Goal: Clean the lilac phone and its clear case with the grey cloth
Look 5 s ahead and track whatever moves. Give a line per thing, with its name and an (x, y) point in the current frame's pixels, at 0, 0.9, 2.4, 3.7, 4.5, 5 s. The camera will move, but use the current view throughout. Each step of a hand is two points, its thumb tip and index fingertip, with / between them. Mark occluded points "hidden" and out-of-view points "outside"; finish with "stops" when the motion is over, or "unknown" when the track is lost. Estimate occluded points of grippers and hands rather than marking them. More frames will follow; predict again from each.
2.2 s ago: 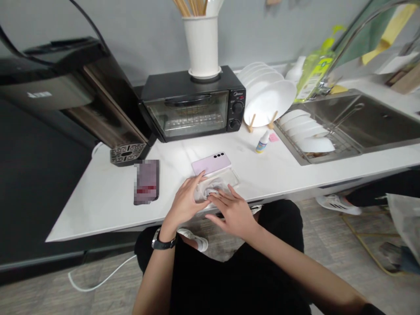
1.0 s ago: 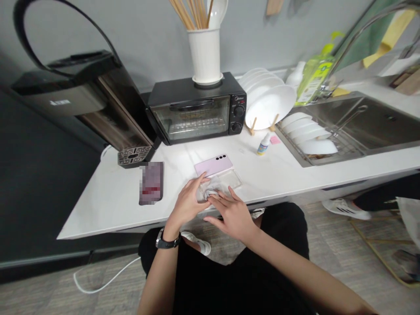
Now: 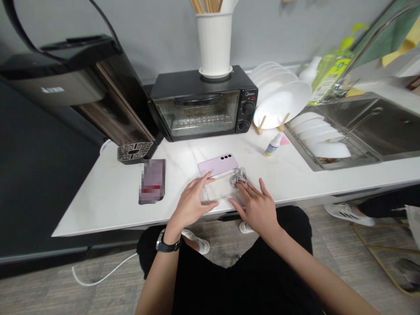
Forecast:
grey cloth: (239, 177) (212, 186) (210, 186) (209, 186) (245, 178) (235, 173)
right hand: (235, 203)/(237, 184) (210, 223)/(210, 199) (207, 213)/(208, 194) (208, 214)/(208, 198) (247, 196)/(244, 187) (221, 199)/(227, 181)

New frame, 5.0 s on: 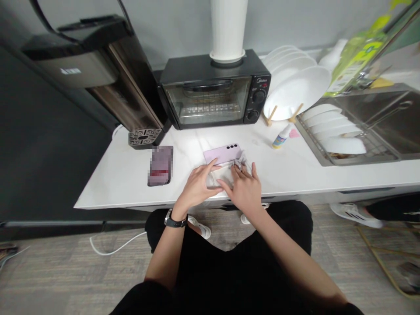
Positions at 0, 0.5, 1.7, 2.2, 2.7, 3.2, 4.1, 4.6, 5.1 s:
grey cloth: (239, 161) (231, 174) (215, 175) (239, 162) (233, 173) (218, 176) (229, 162) (243, 163) (226, 172)
right hand: (223, 184)/(231, 168) (234, 194)/(230, 182) (211, 202)/(213, 183) (232, 186)/(234, 170) (234, 194)/(231, 179) (221, 200)/(219, 184) (221, 187)/(225, 171) (237, 186)/(239, 171) (228, 194)/(226, 180)

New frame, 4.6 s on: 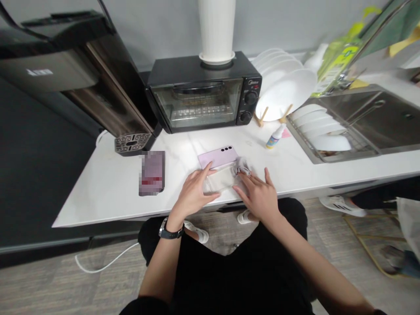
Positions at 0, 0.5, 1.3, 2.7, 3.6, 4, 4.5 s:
grey cloth: (241, 166) (225, 177) (240, 164) (212, 177) (233, 173) (212, 181) (215, 175)
right hand: (236, 190)/(237, 175) (228, 200)/(225, 185) (236, 185)/(235, 172) (211, 204)/(211, 182) (236, 193)/(231, 181) (212, 207)/(209, 189) (215, 200)/(215, 181)

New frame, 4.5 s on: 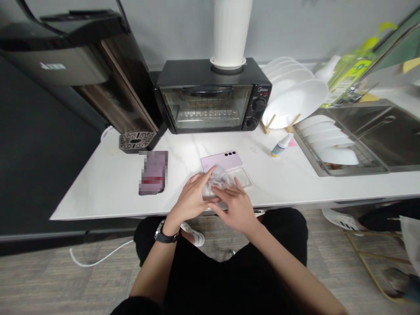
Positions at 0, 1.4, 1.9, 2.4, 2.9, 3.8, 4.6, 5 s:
grey cloth: (218, 181) (273, 178) (204, 193) (245, 175) (212, 190) (209, 192) (228, 182) (218, 188)
left hand: (219, 199)/(218, 170) (223, 191)/(227, 183) (213, 192)/(222, 190) (219, 193)/(226, 185) (215, 193)/(223, 192) (214, 193)/(222, 191) (217, 192)/(223, 186) (215, 194)/(221, 192)
right hand: (217, 207)/(217, 187) (284, 184)/(279, 175) (221, 207)/(209, 194) (255, 185)/(249, 170) (229, 204)/(218, 191) (225, 204)/(214, 190) (239, 194)/(234, 178) (234, 199)/(225, 187)

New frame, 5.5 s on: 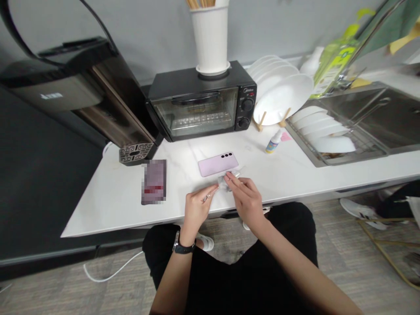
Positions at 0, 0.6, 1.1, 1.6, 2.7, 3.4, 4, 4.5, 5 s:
grey cloth: (224, 182) (240, 174) (207, 195) (237, 175) (228, 181) (240, 176) (214, 193) (226, 183) (222, 187)
left hand: (214, 195)/(219, 188) (213, 195)/(220, 186) (211, 196)/(219, 191) (215, 194)/(221, 185) (212, 195)/(219, 189) (215, 194)/(221, 186) (210, 197)/(218, 197) (212, 195)/(220, 186) (213, 195)/(219, 189)
right hand: (237, 193)/(229, 179) (251, 184)/(244, 171) (224, 205)/(212, 195) (248, 184)/(241, 170) (239, 192)/(231, 179) (252, 185)/(244, 169) (229, 200)/(217, 189) (238, 192)/(230, 176) (239, 193)/(228, 180)

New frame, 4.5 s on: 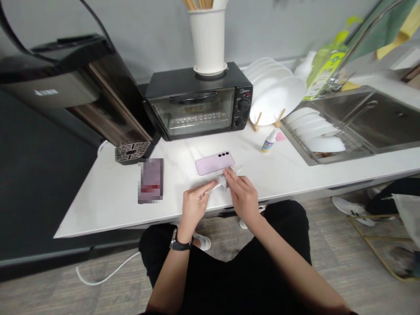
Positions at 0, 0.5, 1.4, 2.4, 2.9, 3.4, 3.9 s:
grey cloth: (223, 180) (219, 185) (208, 190) (203, 194) (232, 171) (201, 197) (231, 172)
left hand: (209, 192)/(217, 184) (210, 193)/(216, 186) (207, 193)/(213, 195) (206, 194)/(212, 197) (209, 191)/(216, 183) (207, 194)/(211, 196) (211, 190)/(218, 182)
right hand: (234, 189)/(227, 174) (236, 189)/(225, 177) (223, 195)/(212, 183) (217, 201)/(206, 191) (244, 177)/(238, 163) (215, 203)/(201, 191) (245, 177)/(237, 164)

